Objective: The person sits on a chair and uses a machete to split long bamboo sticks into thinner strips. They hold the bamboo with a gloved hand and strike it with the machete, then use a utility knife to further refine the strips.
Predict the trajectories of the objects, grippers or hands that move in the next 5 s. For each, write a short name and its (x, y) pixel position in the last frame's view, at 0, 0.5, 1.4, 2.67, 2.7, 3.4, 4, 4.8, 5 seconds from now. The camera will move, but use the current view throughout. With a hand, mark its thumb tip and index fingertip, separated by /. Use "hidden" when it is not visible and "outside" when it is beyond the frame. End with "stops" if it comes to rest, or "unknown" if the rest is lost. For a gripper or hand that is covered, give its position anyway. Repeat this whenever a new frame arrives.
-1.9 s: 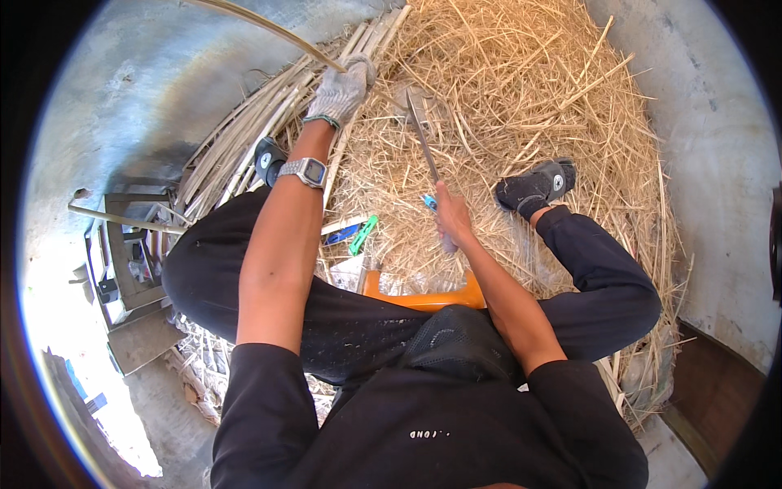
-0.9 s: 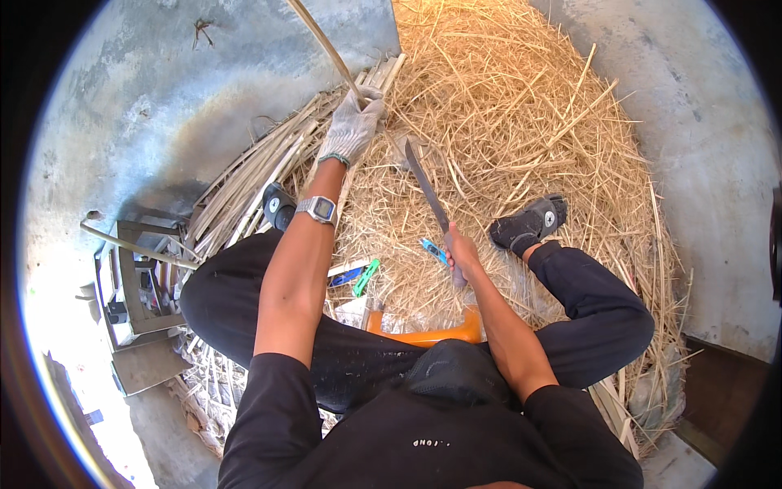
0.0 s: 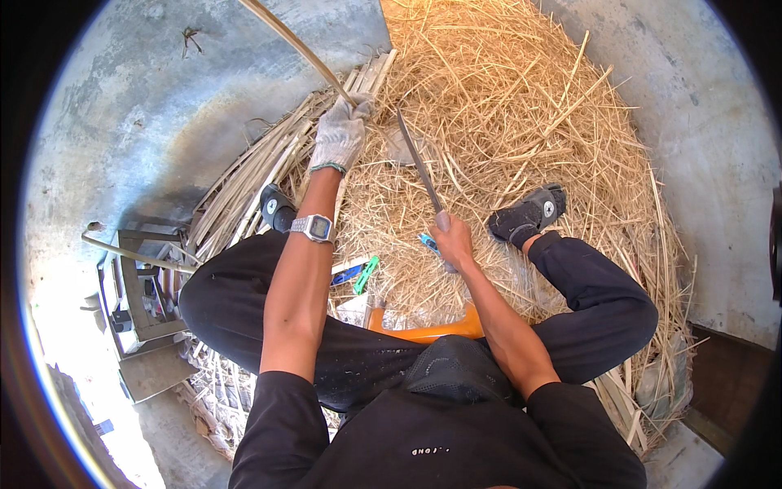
long bamboo strip: (326, 73) (319, 78) (302, 91) (314, 87) (309, 88) (310, 95) (301, 97) (305, 107) (302, 99)
machete with wooden handle: (429, 187) (422, 205) (427, 201) (421, 204) (416, 198) (424, 174) (415, 167) (436, 164) (437, 159)
left hand: (359, 110)/(363, 104) (360, 114)/(360, 114) (364, 115)/(349, 120) (364, 121)/(363, 121) (360, 122)/(358, 122) (340, 115)/(348, 120) (329, 119)/(329, 120) (370, 119)/(364, 129) (359, 113)/(351, 124)
right hand: (431, 228)/(437, 227) (424, 238)/(434, 239) (435, 236)/(442, 235) (429, 237)/(433, 233) (426, 235)/(430, 230) (422, 228)/(428, 223) (412, 224)/(416, 222) (433, 213)/(438, 209) (434, 210)/(439, 206)

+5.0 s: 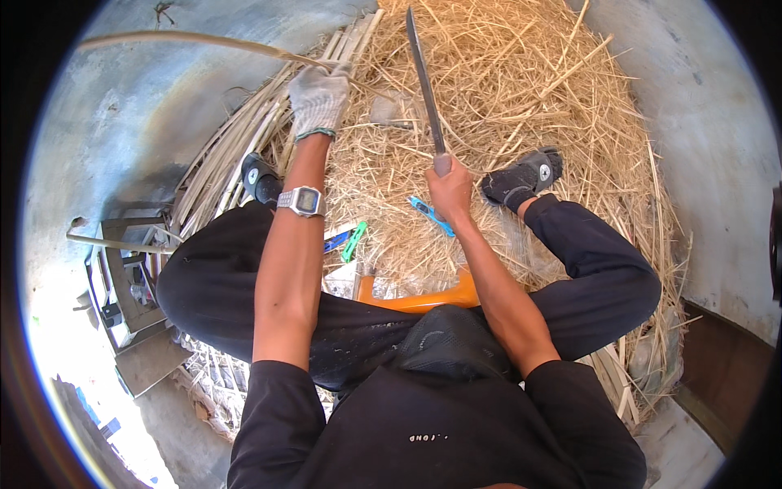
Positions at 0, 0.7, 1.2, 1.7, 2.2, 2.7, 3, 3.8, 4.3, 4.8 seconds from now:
long bamboo strip: (287, 56) (306, 44) (286, 56) (289, 57) (297, 58) (287, 63) (297, 63) (270, 89) (269, 85) (259, 93)
machete with wooden handle: (433, 117) (418, 141) (418, 148) (421, 169) (425, 171) (409, 137) (412, 146) (413, 132) (421, 132) (416, 165)
left hand: (349, 69)/(341, 81) (360, 69)/(342, 81) (350, 69)/(331, 86) (353, 73)/(336, 87) (350, 74)/(335, 90) (340, 77)/(334, 92) (338, 76)/(337, 90) (330, 92)/(331, 99) (320, 90)/(324, 98) (316, 92)/(318, 102)
right hand: (428, 170)/(434, 167) (419, 195)/(425, 192) (420, 198)/(428, 192) (424, 208)/(430, 204) (426, 212)/(430, 209) (418, 196)/(424, 191) (419, 197)/(425, 192) (423, 188)/(428, 185) (423, 191)/(427, 187) (426, 200)/(430, 199)

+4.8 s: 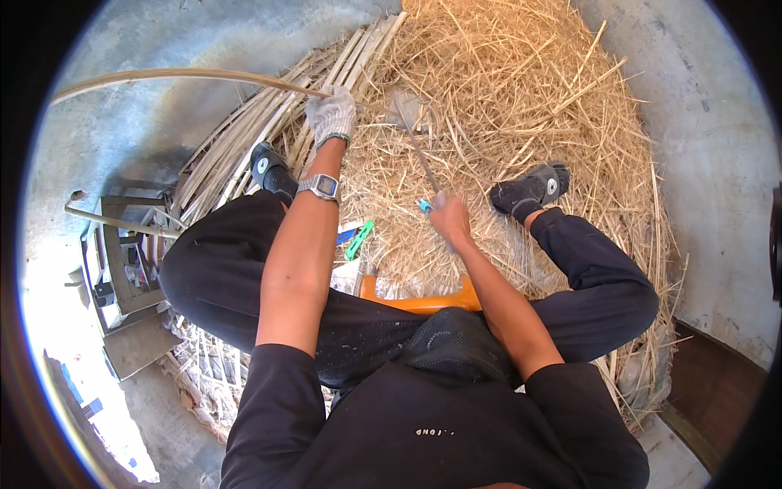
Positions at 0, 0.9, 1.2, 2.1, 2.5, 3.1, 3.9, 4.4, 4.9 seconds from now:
long bamboo strip: (276, 83) (281, 81) (258, 68) (223, 67) (292, 55) (304, 57) (328, 48) (308, 59) (306, 63)
machete with wooden handle: (426, 169) (429, 175) (432, 179) (462, 152) (450, 136) (432, 168) (428, 173) (433, 169) (426, 161)
left hand: (334, 87)/(334, 98) (339, 89)/(334, 100) (335, 76)/(334, 85) (304, 59)/(307, 61) (347, 81)/(350, 89) (360, 80)/(356, 89) (364, 76)/(362, 82) (367, 80)/(362, 88) (356, 83)/(351, 90)
right hand: (435, 204)/(438, 203) (437, 215)/(442, 212) (445, 220)/(446, 221) (453, 195)/(459, 197) (442, 184)/(450, 184) (433, 211)/(443, 207) (438, 216)/(442, 207) (447, 211)/(452, 202) (443, 210)/(445, 202)

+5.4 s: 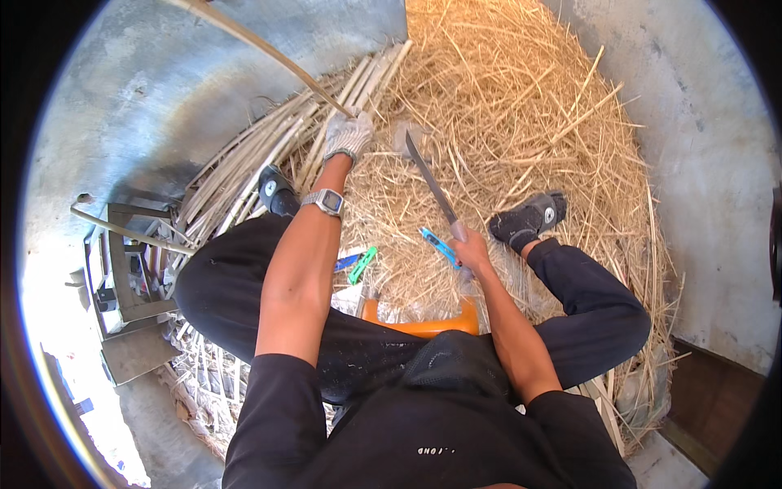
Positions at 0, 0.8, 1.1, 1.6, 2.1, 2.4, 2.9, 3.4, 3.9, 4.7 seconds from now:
long bamboo strip: (318, 89) outside (572, 87) (437, 154) (414, 109) (360, 76) (292, 76) (541, 18) (502, 29) (494, 28)
light blue utility knife: (441, 247) (441, 247) (441, 247) (441, 247) (441, 247) (434, 249) (469, 176) (733, 354) (754, 221) hidden
left hand: (361, 113)/(357, 121) (374, 84)/(424, 76) (484, 323)/(499, 264) (448, 285)/(462, 276) (386, 270)/(387, 242) (372, 308)/(382, 261) (300, 333)/(343, 270) (474, 356)/(469, 262) (465, 327)/(468, 302) (475, 337)/(505, 345)
right hand: (447, 238)/(457, 236) (497, 251)/(460, 295) (531, 282)/(475, 332) (425, 336)/(401, 343) (432, 253)/(432, 234) (438, 252)/(439, 234) (471, 180)/(473, 157) (563, 175)/(570, 167) (475, 138)/(500, 123) (511, 261)/(511, 203)

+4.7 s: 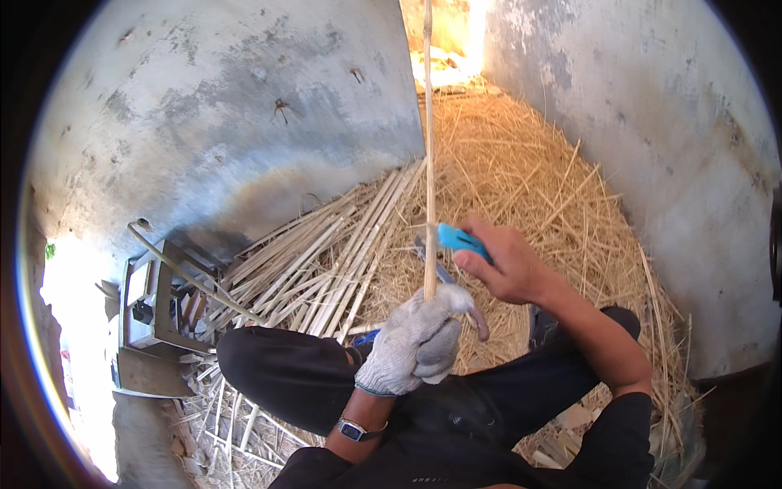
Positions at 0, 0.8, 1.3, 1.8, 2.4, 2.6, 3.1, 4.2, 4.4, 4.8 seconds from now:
long bamboo strip: (430, 159) (436, 245) (365, 257) (398, 258) (333, 277) (339, 271) (386, 264) (388, 284) (373, 283) (372, 277)
light blue utility knife: (468, 244) (436, 295) (508, 250) (512, 240) (560, 254) (551, 249) (486, 287) (367, 360) (365, 324) (370, 349)
left hand: (437, 297)/(460, 312) (416, 381)/(415, 369) (229, 417)/(224, 387) (330, 344)/(315, 302) (235, 367)/(248, 322) (210, 391)/(222, 352) (343, 398)/(323, 368) (337, 357)/(323, 355) (313, 345)/(305, 353) (311, 339)/(301, 345)
right hand: (453, 257)/(458, 238) (414, 280)/(418, 306) (492, 228)/(479, 255) (504, 230)/(492, 236) (546, 230)/(522, 229) (535, 228)/(511, 230) (465, 297)/(467, 281) (366, 372)/(371, 357) (377, 329)/(383, 315) (370, 358)/(375, 334)

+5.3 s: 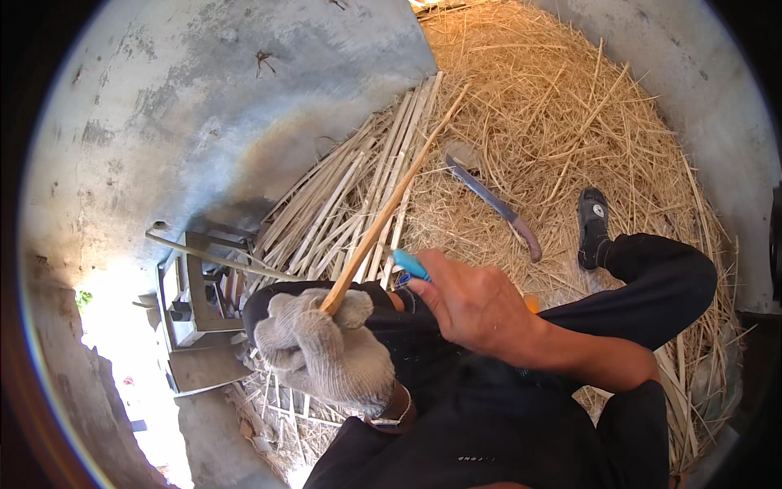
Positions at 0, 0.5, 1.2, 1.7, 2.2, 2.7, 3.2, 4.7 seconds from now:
long bamboo strip: (402, 187) (389, 183) (393, 192) (400, 180) (387, 184) (388, 179) (379, 180) (372, 187)
light blue utility knife: (418, 269) (379, 294) (430, 200) (375, 279) (357, 270) (371, 277) (375, 234) (380, 232)
left hand: (302, 311)/(304, 316) (289, 309)/(284, 310) (287, 306)/(291, 305) (282, 304)/(289, 312) (271, 306)/(275, 309) (275, 293)/(275, 284) (260, 305)/(270, 292) (264, 299)/(275, 286)
right hand: (422, 274)/(436, 261) (384, 309)/(394, 283) (418, 225)/(434, 217) (381, 279)/(402, 268) (369, 280)/(384, 260) (375, 287)/(398, 269) (381, 245)/(400, 236) (372, 258)/(395, 248)

